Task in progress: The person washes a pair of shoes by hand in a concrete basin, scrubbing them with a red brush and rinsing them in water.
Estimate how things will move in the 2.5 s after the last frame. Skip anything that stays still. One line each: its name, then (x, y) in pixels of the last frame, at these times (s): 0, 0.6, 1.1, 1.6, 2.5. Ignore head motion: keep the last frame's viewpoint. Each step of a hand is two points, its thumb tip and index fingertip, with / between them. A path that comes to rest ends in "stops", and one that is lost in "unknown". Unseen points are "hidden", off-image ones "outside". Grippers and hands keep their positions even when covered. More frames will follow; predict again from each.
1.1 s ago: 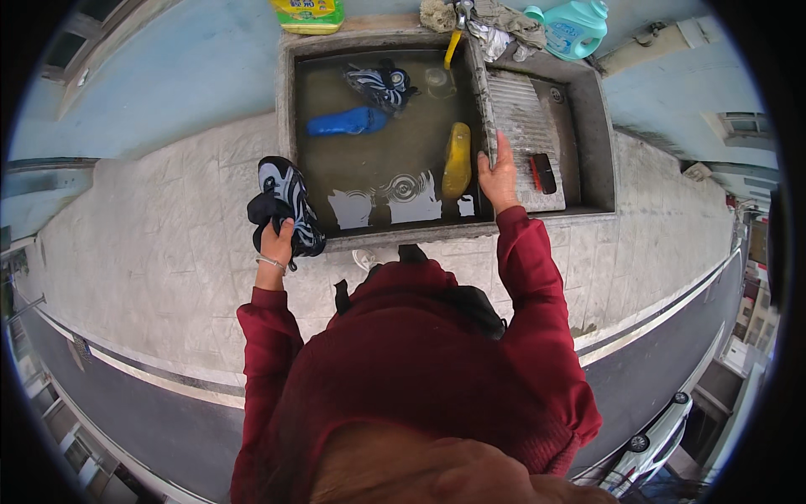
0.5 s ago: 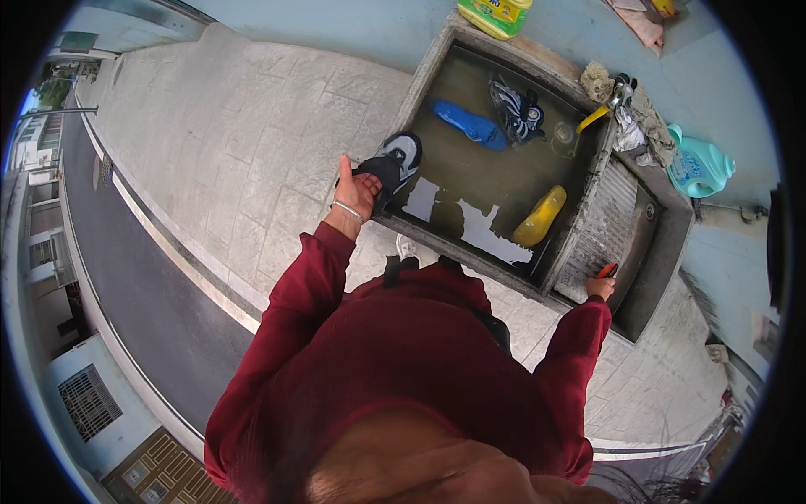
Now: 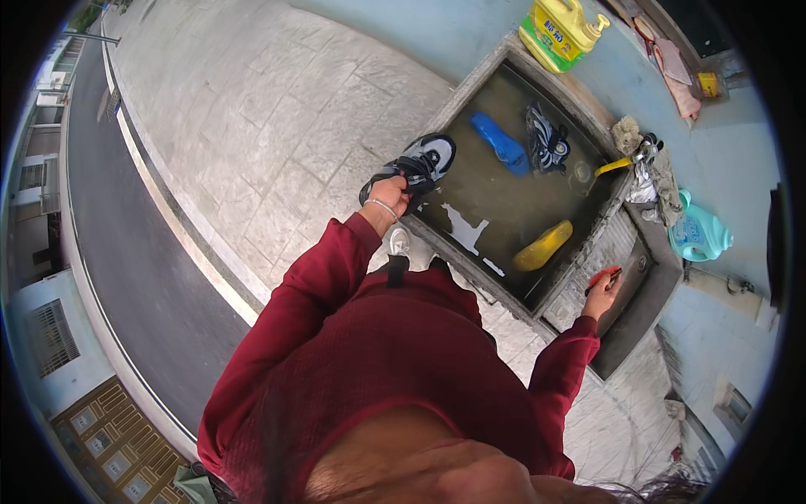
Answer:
red and black scrub brush: (607, 280) (417, 154) (428, 150) (436, 127) (411, 109)
left hand: (407, 179)/(407, 171) (402, 136)/(425, 142) (405, 138)/(427, 139) (404, 134)/(428, 137) (383, 127)/(418, 129)
right hand: (606, 274)/(617, 274) (424, 168)/(430, 143) (432, 162)/(437, 139) (436, 147)/(443, 122) (418, 130)/(421, 108)

